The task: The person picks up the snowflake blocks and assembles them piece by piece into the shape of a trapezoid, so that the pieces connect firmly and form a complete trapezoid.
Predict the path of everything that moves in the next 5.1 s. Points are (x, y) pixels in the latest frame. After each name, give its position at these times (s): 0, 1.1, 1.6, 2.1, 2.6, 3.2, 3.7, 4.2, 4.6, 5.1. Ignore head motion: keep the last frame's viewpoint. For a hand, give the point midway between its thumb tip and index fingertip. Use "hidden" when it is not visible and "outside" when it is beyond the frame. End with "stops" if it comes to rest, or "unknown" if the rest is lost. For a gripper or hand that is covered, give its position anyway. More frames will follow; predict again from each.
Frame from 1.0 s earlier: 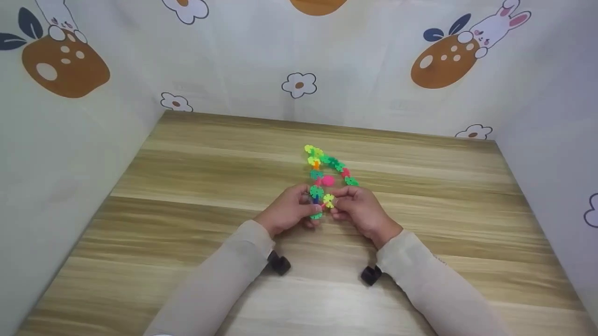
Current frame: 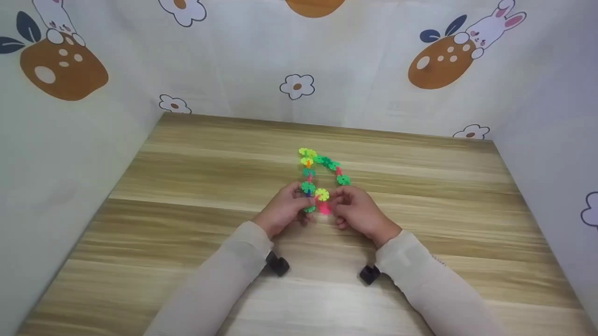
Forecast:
pink snowflake block: (323, 208) (333, 205) (339, 197) (339, 196) (338, 197) (335, 193) (332, 189) (332, 194) (337, 197) (338, 197)
right hand: (327, 206) (329, 206) (336, 195) (337, 195) (335, 197) (336, 192) (345, 196) (345, 194) (349, 191) (349, 191)

